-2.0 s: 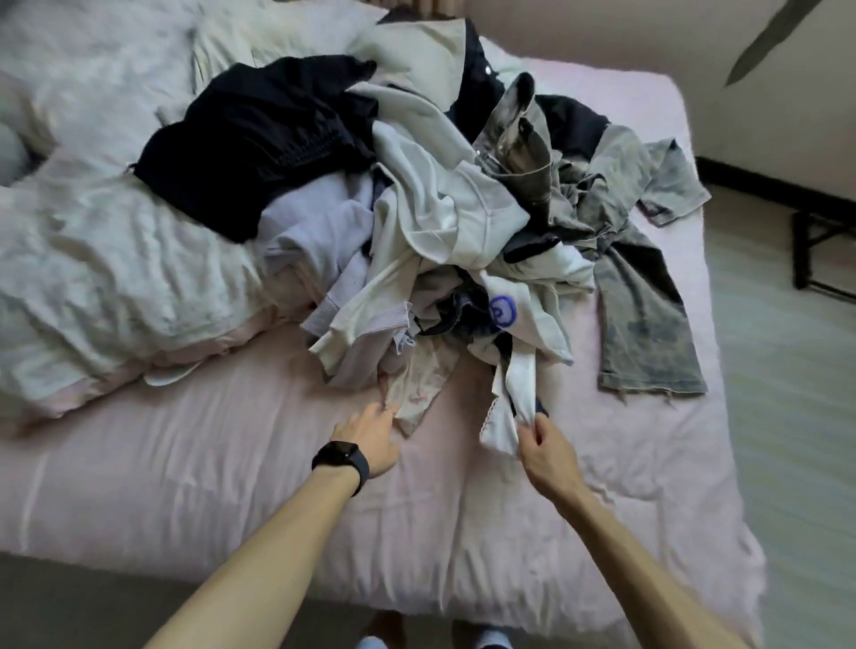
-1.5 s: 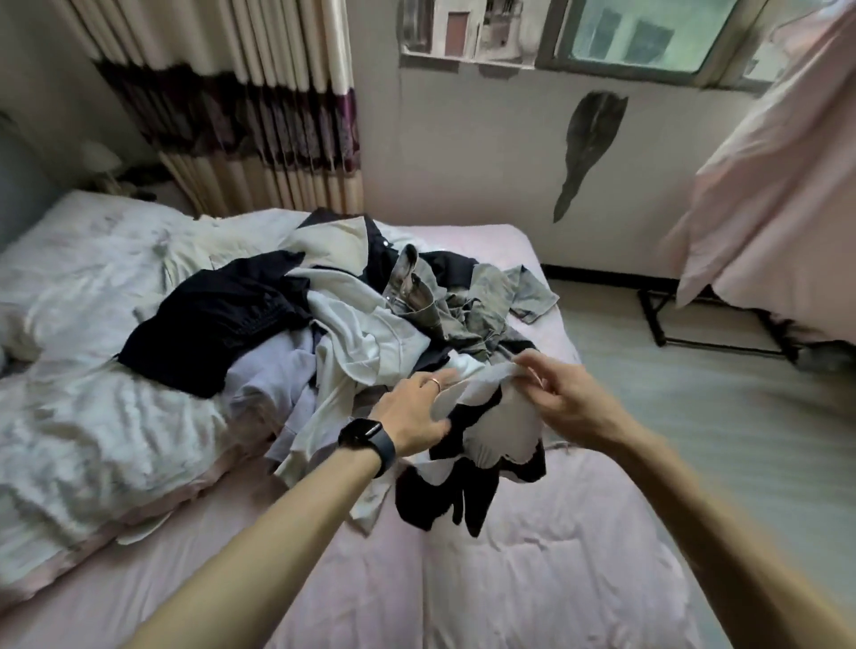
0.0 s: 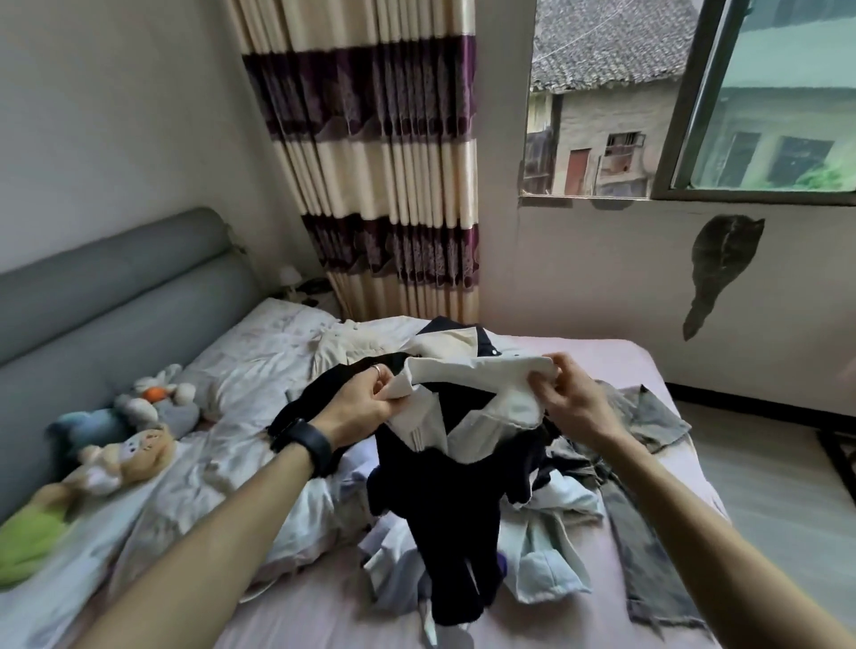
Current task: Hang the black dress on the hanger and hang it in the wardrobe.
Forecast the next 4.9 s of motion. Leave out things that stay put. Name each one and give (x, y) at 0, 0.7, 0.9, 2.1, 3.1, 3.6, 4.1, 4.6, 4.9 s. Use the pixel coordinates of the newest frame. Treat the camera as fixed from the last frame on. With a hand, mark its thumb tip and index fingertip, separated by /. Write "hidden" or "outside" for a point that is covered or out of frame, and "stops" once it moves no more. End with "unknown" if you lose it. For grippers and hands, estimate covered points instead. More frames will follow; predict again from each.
black dress with white collar: (455, 482) (384, 544) (367, 560) hidden hidden hidden hidden hidden hidden
left hand: (417, 403)/(396, 397) (327, 467)/(311, 449) (301, 502)/(294, 494) unknown
right hand: (532, 377)/(535, 376) (433, 430)/(434, 423) (410, 452)/(395, 435) unknown

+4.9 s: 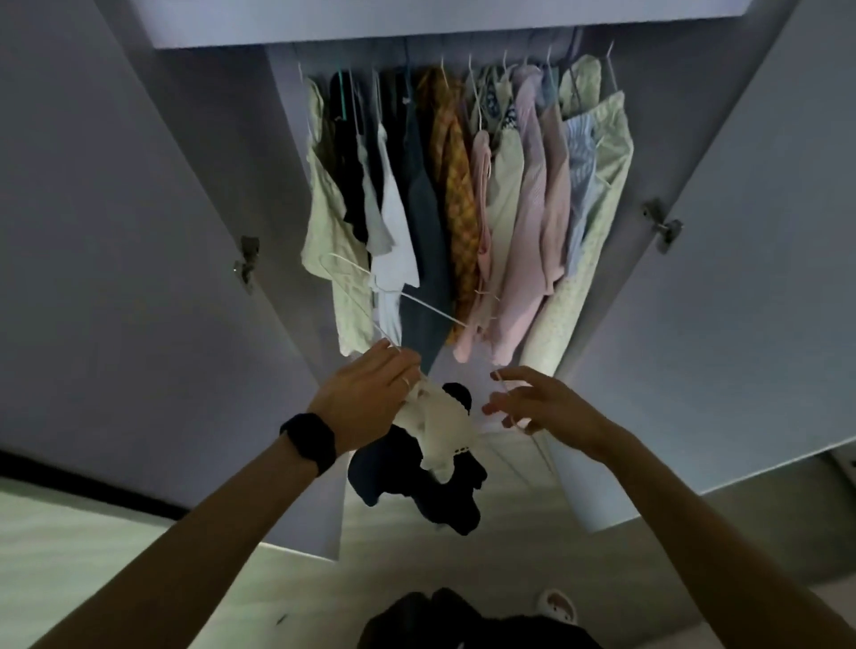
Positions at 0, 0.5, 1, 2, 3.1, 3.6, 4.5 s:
black dress with white collar: (421, 458) (448, 439) (483, 390) (450, 334) (465, 261) (424, 265) (434, 240)
white wire hanger: (448, 341) (586, 361) (555, 318) (608, 238) (498, 140) (463, 143) (510, 119)
left hand: (388, 398)/(406, 378) (433, 385)/(445, 369) (409, 321)/(412, 306) (446, 234)/(448, 235) (423, 47)/(418, 65) (291, 53)/(308, 55) outside
right hand: (494, 398)/(489, 380) (560, 300)/(586, 335) (547, 299)/(556, 325) (646, 206)/(624, 225) (531, 133)/(537, 171) (510, 124)/(523, 164) (514, 119)/(520, 148)

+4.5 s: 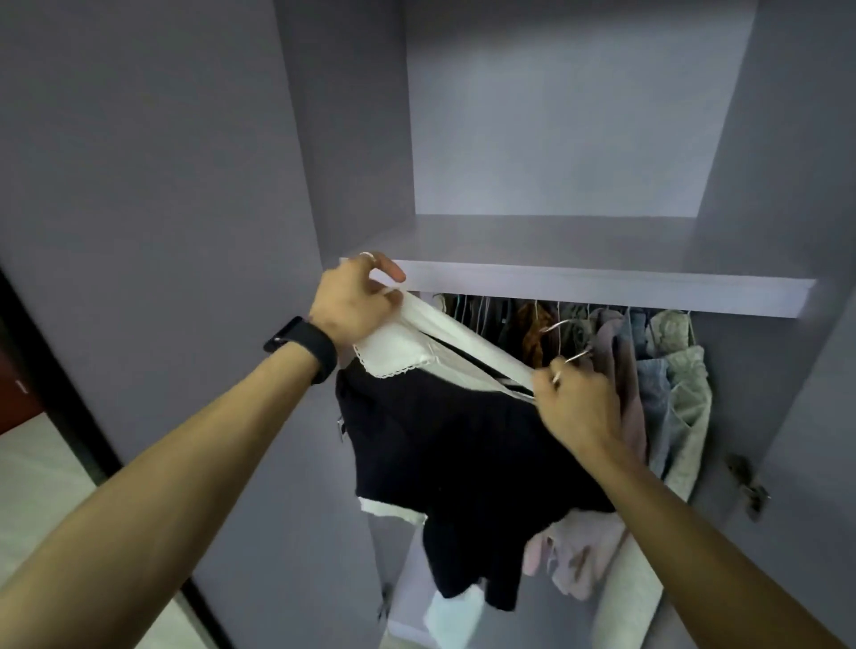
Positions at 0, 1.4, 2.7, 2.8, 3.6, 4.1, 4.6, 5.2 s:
black dress with white collar: (461, 448) (479, 505) (467, 519) (470, 520) (484, 546) (443, 505) (383, 418) (406, 375)
white wire hanger: (535, 375) (506, 415) (491, 433) (499, 437) (512, 450) (385, 382) (348, 339) (373, 328)
left hand: (391, 291)/(400, 280) (501, 397)/(490, 404) (465, 399)/(456, 418) (470, 399)/(467, 415) (475, 405)/(467, 410) (380, 392)/(378, 370) (323, 354)/(321, 314) (325, 355)/(324, 320)
right hand: (549, 369)/(553, 390) (553, 401)/(547, 421) (539, 407)/(533, 403) (559, 402)/(544, 392) (541, 450)/(554, 471) (438, 430)/(440, 433) (392, 353)/(400, 356) (396, 325)/(413, 318)

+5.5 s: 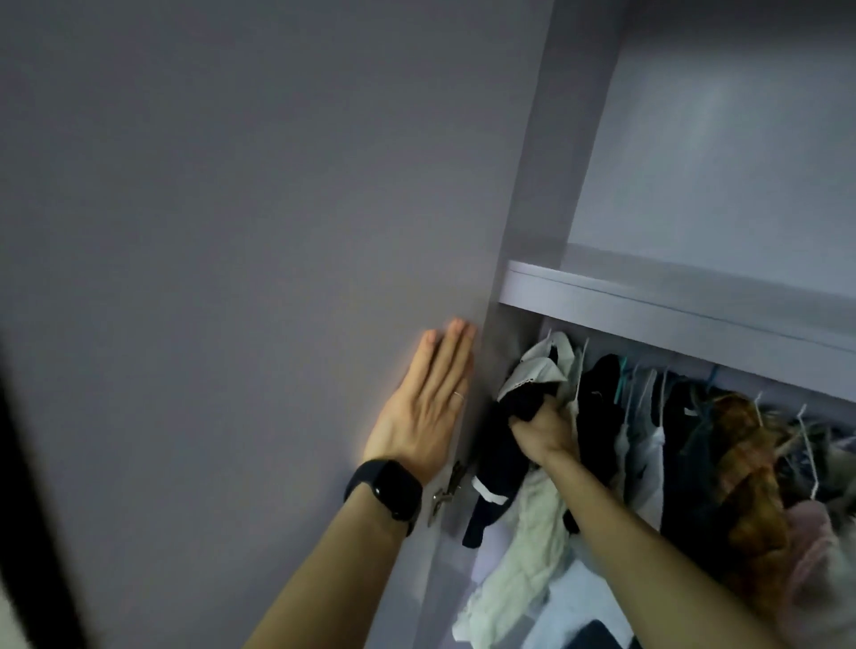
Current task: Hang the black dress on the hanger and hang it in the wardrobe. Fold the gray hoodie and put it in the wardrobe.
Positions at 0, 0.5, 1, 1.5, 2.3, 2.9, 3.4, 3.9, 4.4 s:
black dress with white collar: (512, 431) (594, 448) hidden hidden hidden hidden hidden hidden hidden
left hand: (456, 402)/(476, 339) outside unknown
right hand: (512, 418)/(538, 406) outside unknown

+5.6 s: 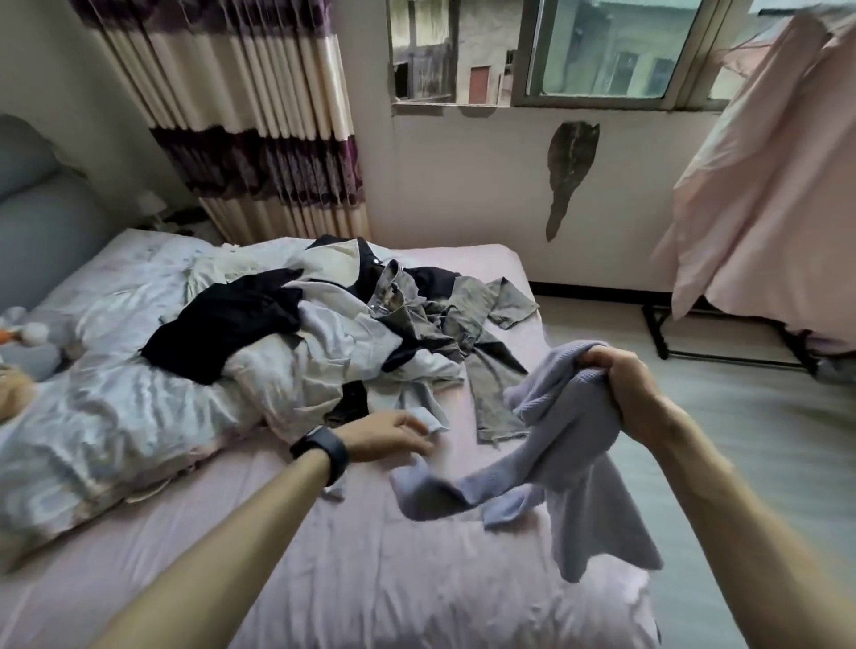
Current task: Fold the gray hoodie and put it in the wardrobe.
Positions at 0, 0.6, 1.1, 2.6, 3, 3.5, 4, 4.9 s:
gray hoodie with black lettering: (562, 455) (552, 482) (402, 579) (429, 613) (431, 539) (440, 519) (444, 503) (443, 521)
left hand: (433, 456)/(430, 442) (424, 430)/(426, 446) (355, 489)/(360, 490) (342, 528)/(339, 539) (371, 488)/(371, 466) (438, 459)/(443, 448) (438, 436)/(441, 440) (490, 549)/(503, 519)
right hand: (576, 360)/(560, 365) (687, 380)/(658, 374) (566, 555)/(550, 525) (497, 506)/(511, 517) (469, 467)/(482, 456) (474, 455)/(477, 458) (490, 454)/(492, 456) (520, 629)/(541, 626)

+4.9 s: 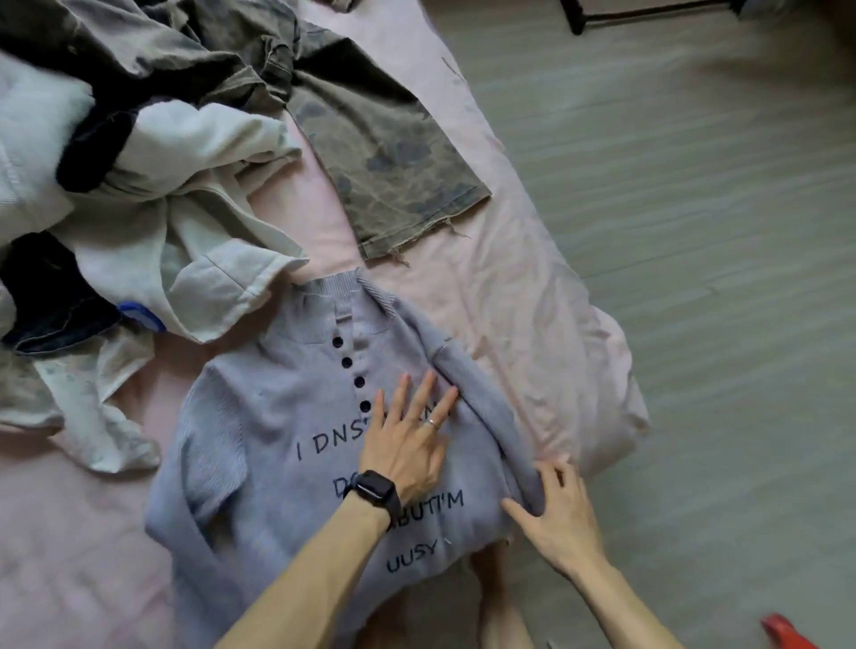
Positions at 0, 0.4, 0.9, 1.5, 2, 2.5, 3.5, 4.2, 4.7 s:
gray hoodie with black lettering: (354, 462) (386, 465) (404, 435) (427, 387) (440, 409) (458, 441) (355, 472) (352, 459) (301, 493)
left hand: (443, 432)/(450, 382) (461, 411)/(468, 352) (561, 371)/(547, 359) (572, 340)/(567, 318) (544, 373)/(522, 342) (591, 339)/(542, 319) (304, 502)/(285, 444) (235, 585)/(181, 594) outside
right hand: (509, 504)/(531, 480) (634, 339)/(635, 328) (622, 377)/(645, 389) (634, 340)/(622, 367) (683, 347)/(692, 345) (692, 338)/(707, 343) (434, 463)/(447, 412) (258, 535)/(244, 472) (163, 520)/(165, 500)

